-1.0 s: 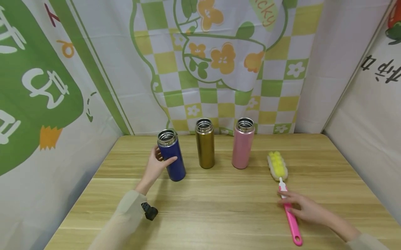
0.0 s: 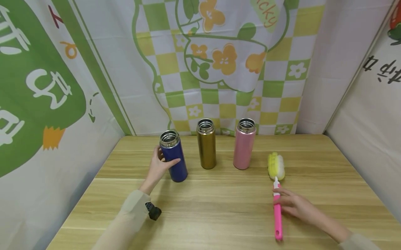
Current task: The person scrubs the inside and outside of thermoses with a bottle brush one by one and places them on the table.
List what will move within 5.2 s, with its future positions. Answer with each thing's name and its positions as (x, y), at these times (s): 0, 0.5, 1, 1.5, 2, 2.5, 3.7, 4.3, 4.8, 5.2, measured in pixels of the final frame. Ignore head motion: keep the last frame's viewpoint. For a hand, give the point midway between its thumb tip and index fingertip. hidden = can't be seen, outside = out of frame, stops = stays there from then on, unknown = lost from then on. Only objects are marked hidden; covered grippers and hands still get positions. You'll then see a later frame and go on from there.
blue thermos: (174, 158) (180, 161) (192, 165) (206, 172) (218, 177) (224, 182) stops
pink-handled sponge bottle brush: (277, 192) (274, 186) (276, 168) (278, 156) (280, 142) (284, 125) (274, 103) (259, 105) (240, 110) (235, 117)
left hand: (167, 150) (173, 153) (186, 158) (201, 165) (212, 170) (218, 174) stops
right hand: (268, 205) (266, 190) (271, 170) (272, 156) (277, 140) (283, 121) (277, 91) (259, 91) (237, 98) (232, 105)

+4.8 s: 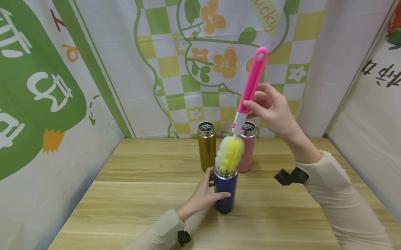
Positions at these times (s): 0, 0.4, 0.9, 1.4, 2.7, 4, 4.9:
blue thermos: (226, 186) (226, 186) (225, 186) (225, 186) (225, 186) (216, 181) (214, 183)
pink-handled sponge bottle brush: (242, 113) (237, 120) (233, 130) (229, 138) (224, 161) (237, 157) (246, 166)
left hand: (219, 178) (219, 178) (219, 178) (219, 178) (219, 178) (210, 178) (207, 184)
right hand: (239, 101) (234, 108) (229, 118) (223, 126) (216, 151) (240, 140) (259, 152)

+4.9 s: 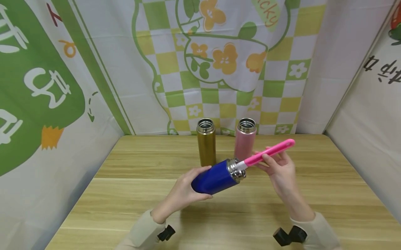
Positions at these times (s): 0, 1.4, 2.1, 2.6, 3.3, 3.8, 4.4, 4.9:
blue thermos: (212, 180) (205, 184) (205, 182) (210, 181) stops
pink-handled sponge bottle brush: (245, 164) (265, 159) (249, 164) (235, 169) (253, 162) (260, 160) (262, 159) (240, 168)
left hand: (206, 181) (198, 185) (200, 184) (204, 183) (201, 184) stops
right hand: (258, 150) (282, 145) (263, 153) (247, 161) (268, 149) (275, 146) (278, 145) (257, 155)

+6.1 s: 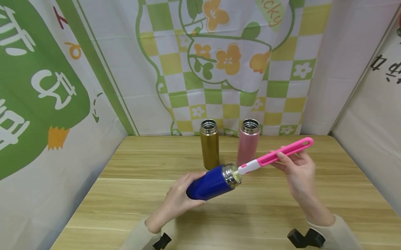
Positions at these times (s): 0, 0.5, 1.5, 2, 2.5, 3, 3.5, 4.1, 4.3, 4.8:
blue thermos: (207, 185) (206, 186) (202, 190) (201, 190) (190, 190) (190, 188) (193, 188) (195, 189) (196, 188) (195, 185)
pink-handled sponge bottle brush: (258, 163) (267, 161) (277, 159) (282, 159) (287, 154) (291, 150) (283, 150) (280, 144) (280, 144) (283, 152)
left hand: (201, 186) (200, 188) (197, 190) (196, 190) (187, 190) (185, 189) (189, 189) (192, 189) (193, 189) (191, 185)
right hand: (273, 149) (282, 148) (294, 147) (299, 145) unknown

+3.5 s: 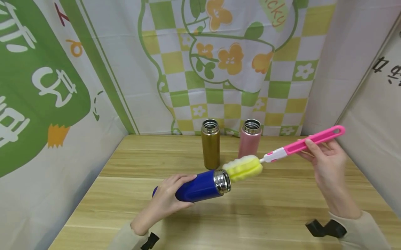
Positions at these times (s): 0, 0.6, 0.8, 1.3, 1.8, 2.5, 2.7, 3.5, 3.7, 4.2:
blue thermos: (194, 188) (196, 189) (197, 188) (196, 185) (193, 182) (195, 184) (196, 186) (200, 189) (203, 188) (211, 189)
pink-handled sponge bottle brush: (285, 151) (282, 145) (282, 144) (285, 153) (286, 157) (289, 155) (292, 154) (294, 156) (293, 153) (286, 144)
left hand: (190, 189) (193, 189) (194, 189) (192, 185) (190, 183) (189, 184) (189, 182) (189, 174) (191, 172) (197, 171)
right hand: (301, 139) (299, 135) (299, 135) (299, 139) (298, 142) (302, 143) (306, 144) (308, 145) (305, 143) (297, 135)

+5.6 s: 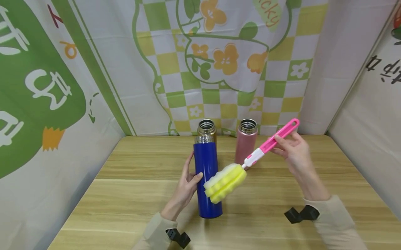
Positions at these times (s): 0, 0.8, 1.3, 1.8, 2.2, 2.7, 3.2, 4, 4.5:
blue thermos: (207, 178) (209, 178) (209, 184) (209, 184) (206, 185) (205, 183) (204, 185) (209, 185) (208, 180)
pink-handled sponge bottle brush: (261, 151) (257, 150) (266, 133) (268, 127) (276, 126) (285, 130) (284, 132) (277, 128) (269, 136)
left hand: (192, 161) (194, 161) (195, 166) (196, 168) (197, 168) (193, 167) (193, 168) (196, 168) (194, 164)
right hand: (270, 133) (265, 132) (277, 117) (281, 113) (290, 114) (299, 118) (298, 120) (291, 115) (280, 119)

